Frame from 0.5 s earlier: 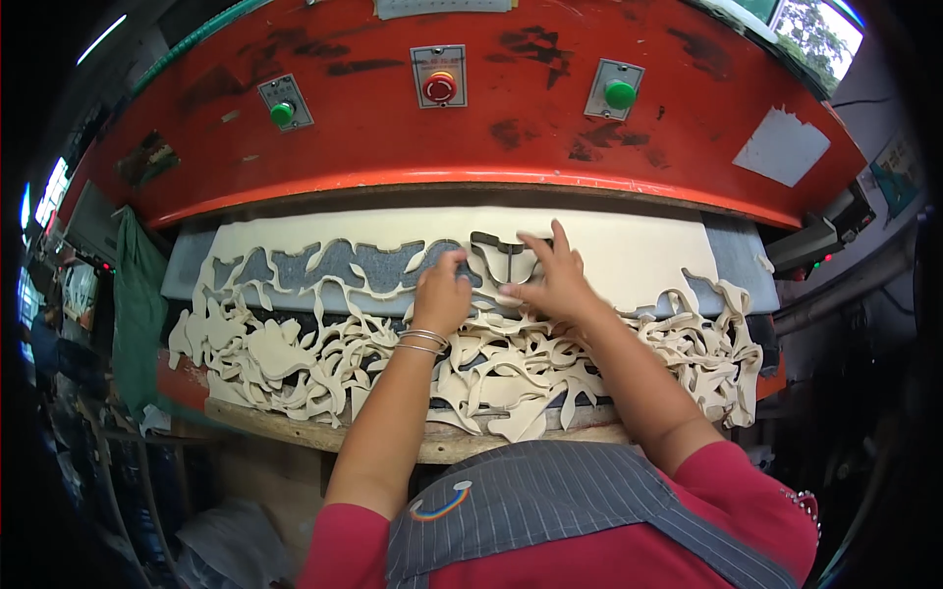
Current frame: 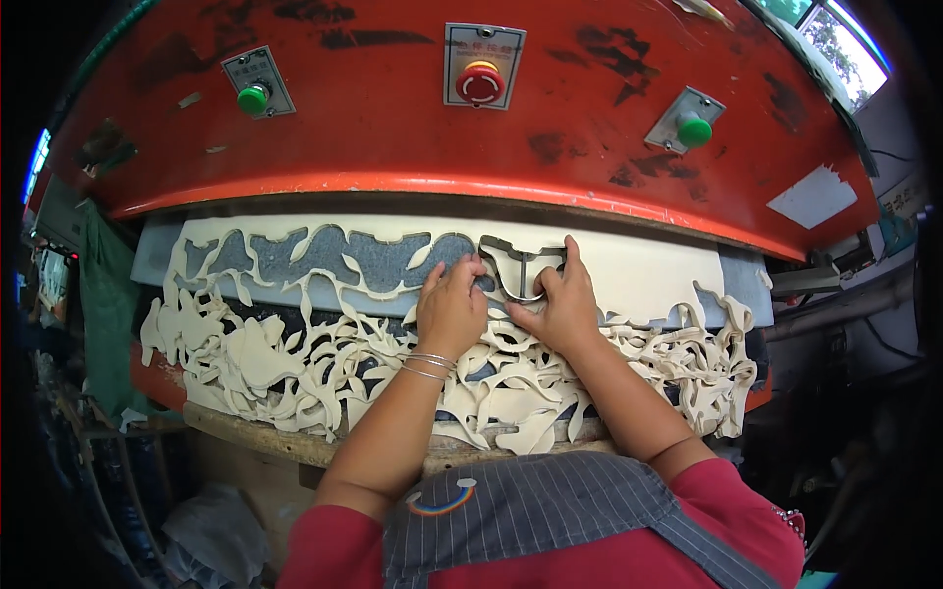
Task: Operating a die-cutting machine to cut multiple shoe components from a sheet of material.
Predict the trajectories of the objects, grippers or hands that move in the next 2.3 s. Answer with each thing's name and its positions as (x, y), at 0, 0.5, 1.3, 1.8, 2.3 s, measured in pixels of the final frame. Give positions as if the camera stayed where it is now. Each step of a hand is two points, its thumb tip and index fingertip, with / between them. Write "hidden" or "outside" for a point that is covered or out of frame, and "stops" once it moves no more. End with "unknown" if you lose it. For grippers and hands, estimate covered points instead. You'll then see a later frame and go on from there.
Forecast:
metal cutting die: (523, 271) (519, 284) hidden hidden (502, 273)
left hand: (474, 288)/(477, 271) (325, 218)/(332, 226) (481, 455)/(476, 423) (486, 456)/(478, 427) (515, 351)/(486, 314)
right hand: (517, 307)/(543, 286) (586, 311)/(620, 266) (546, 459)/(543, 420) (557, 383)/(550, 338) (528, 307)/(518, 263)

